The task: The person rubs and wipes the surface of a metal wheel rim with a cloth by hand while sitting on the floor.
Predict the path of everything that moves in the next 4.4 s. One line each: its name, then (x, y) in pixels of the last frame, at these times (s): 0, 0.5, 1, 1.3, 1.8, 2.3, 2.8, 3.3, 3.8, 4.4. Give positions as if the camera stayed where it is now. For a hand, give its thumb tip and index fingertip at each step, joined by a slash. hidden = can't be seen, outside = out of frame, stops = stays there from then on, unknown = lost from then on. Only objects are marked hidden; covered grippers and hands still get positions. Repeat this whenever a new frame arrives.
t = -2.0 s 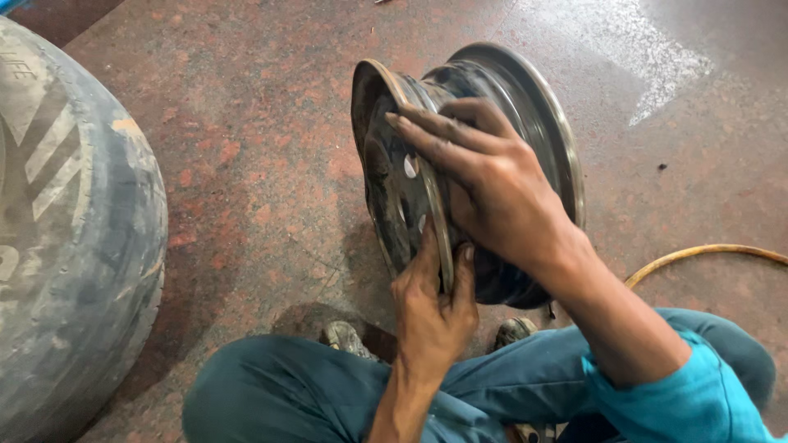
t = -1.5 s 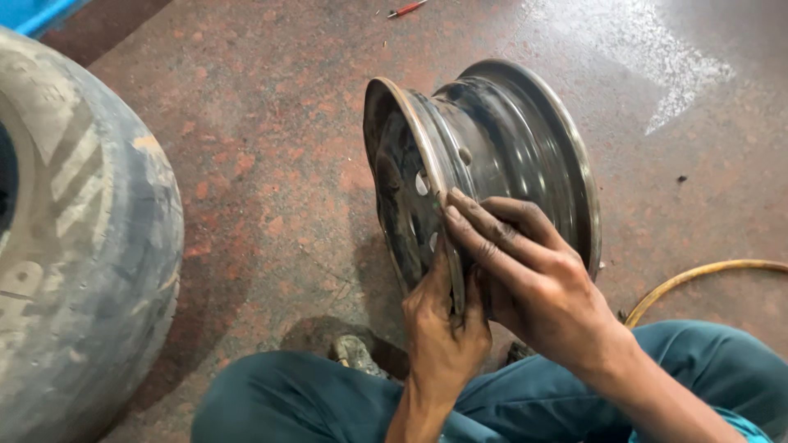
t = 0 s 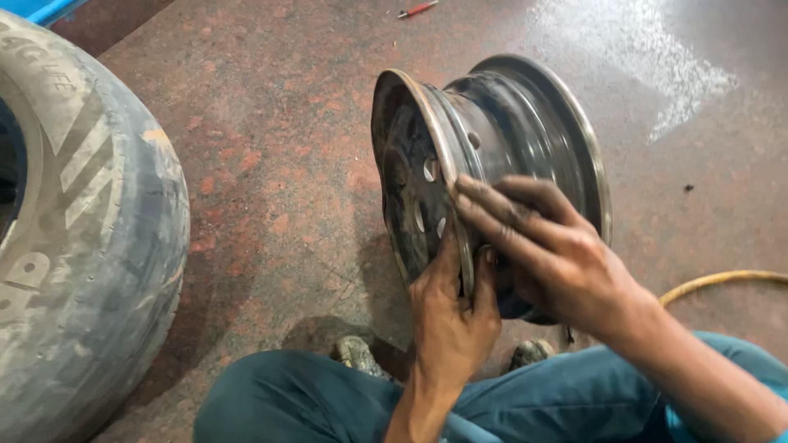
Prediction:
black steel wheel rim: (489, 187) (485, 180) (489, 164) (482, 153) (476, 161) stops
small scrap of abrasive cloth: (453, 188) (434, 125) (441, 190) (445, 174) (427, 141) (415, 132) (436, 170) (411, 102) (440, 151) (435, 165)
left hand: (488, 257)/(461, 204) (478, 239)/(455, 205) (485, 240)/(466, 213) (474, 201)/(455, 167) (469, 199)/(456, 184) (464, 199)/(456, 189) (478, 197)/(456, 175) (466, 195)/(453, 185) (475, 205)/(448, 201) (469, 209)/(447, 201)
right hand: (478, 248)/(450, 198) (479, 178)/(448, 131) (460, 243)/(443, 196) (463, 244)/(445, 184) (467, 210)/(437, 156) (456, 186)/(427, 139) (461, 232)/(434, 177) (464, 162)/(431, 111) (469, 201)/(442, 152) (466, 211)/(434, 166)

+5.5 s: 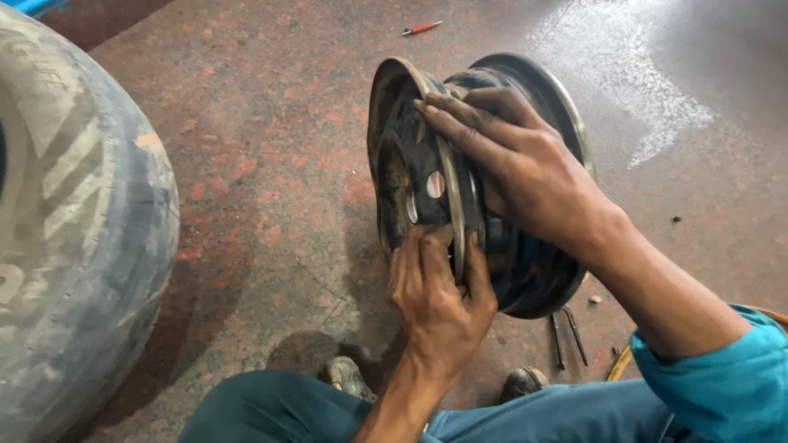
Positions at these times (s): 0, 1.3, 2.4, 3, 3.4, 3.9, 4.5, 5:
black steel wheel rim: (478, 185) (466, 183) (465, 190) (451, 183) (450, 181) (449, 179) (448, 175) (456, 171)
small scrap of abrasive cloth: (420, 106) (437, 125) (367, 117) (351, 128) (361, 146) (365, 160) (377, 180) (386, 212)
left hand: (473, 241)/(457, 235) (466, 227)/(452, 224) (444, 238)/(438, 239) (440, 240)/(434, 248) (441, 239)/(431, 248) (437, 243)/(427, 243) (446, 252)/(405, 226) (454, 259)/(434, 240)
right hand: (462, 173)/(437, 108) (484, 175)/(441, 128) (400, 140)/(381, 117) (385, 148)/(357, 125) (405, 171)/(375, 151) (405, 184)/(370, 161) (411, 202)/(381, 184) (419, 236)/(381, 206)

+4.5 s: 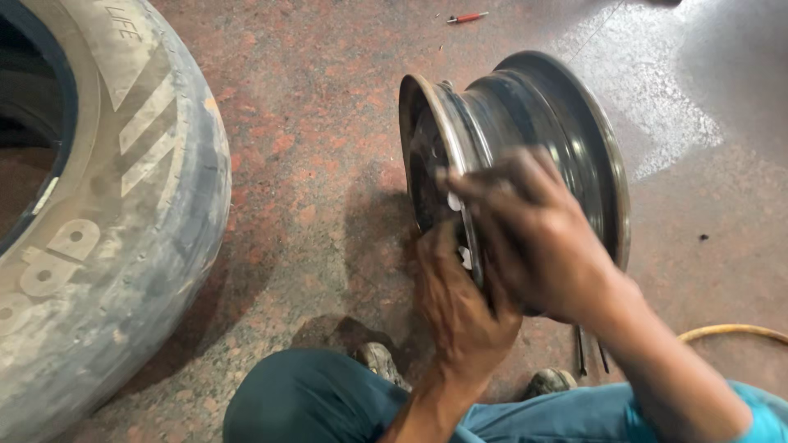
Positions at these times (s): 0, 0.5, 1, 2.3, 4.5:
small scrap of abrasive cloth: (443, 178) (450, 211) (425, 130) hidden hidden
left hand: (500, 257)/(459, 226) (503, 264)/(482, 243) (501, 257)/(484, 251) (468, 200)/(429, 159) (482, 208)/(432, 161)
right hand: (475, 204)/(446, 183) (478, 238)/(448, 205) (443, 148)/(426, 126) (563, 108)/(541, 85) (538, 77)/(520, 62)

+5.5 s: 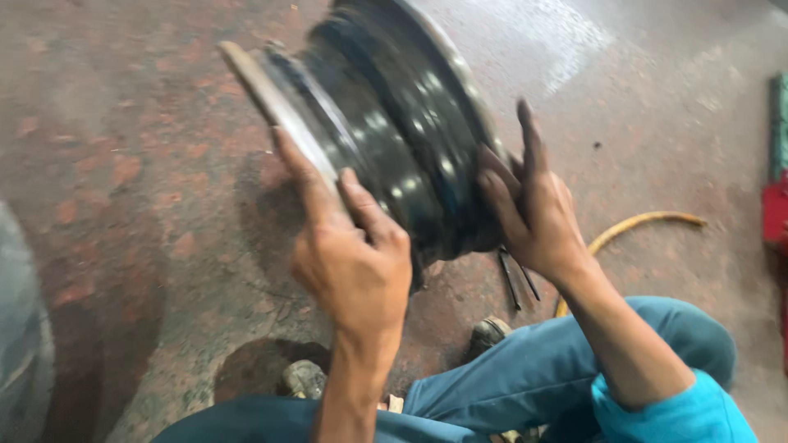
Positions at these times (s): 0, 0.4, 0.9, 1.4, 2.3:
black steel wheel rim: (382, 133) (386, 132) (382, 124) (374, 129) (366, 96)
left hand: (349, 179)/(267, 136) (361, 172)/(281, 132) (388, 183)/(307, 145) (392, 161)/(344, 96) (370, 133)/(279, 97)
right hand: (484, 167)/(525, 90) (435, 72)/(430, 38) (441, 46)/(453, 27) (488, 124)/(503, 119) (482, 103)/(521, 118)

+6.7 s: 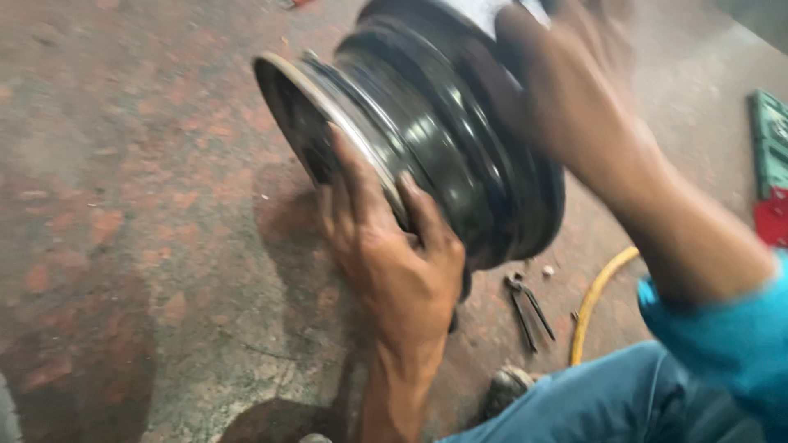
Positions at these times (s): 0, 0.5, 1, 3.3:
black steel wheel rim: (421, 141) (428, 156) (437, 163) (401, 141)
left hand: (405, 187)/(330, 135) (381, 155)/(326, 101) (481, 270)/(437, 249) (382, 103)/(287, 46)
right hand: (487, 93)/(516, 84) (530, 183)/(564, 184) unknown

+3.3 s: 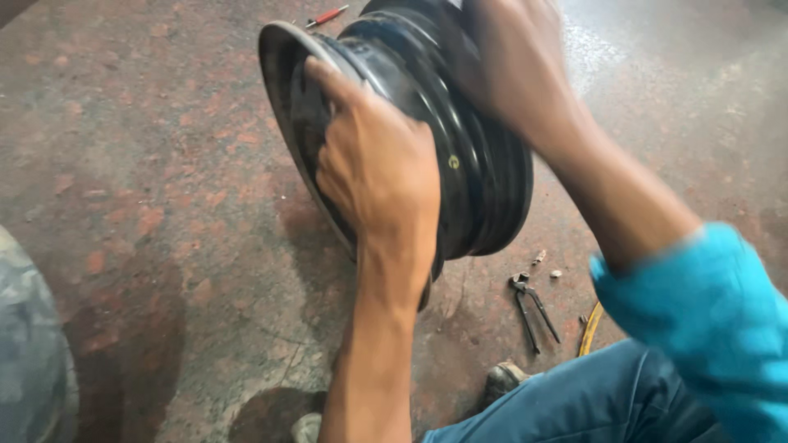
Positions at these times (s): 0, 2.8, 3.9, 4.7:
black steel wheel rim: (400, 138) (408, 131) (436, 201) (407, 172)
left hand: (381, 104)/(298, 57) (375, 122)/(316, 83) (431, 221)/(406, 229) (372, 166)/(364, 183)
right hand: (484, 50)/(501, 46) (489, 95)/(508, 94) (494, 139)/(509, 130) (478, 97)/(497, 89)

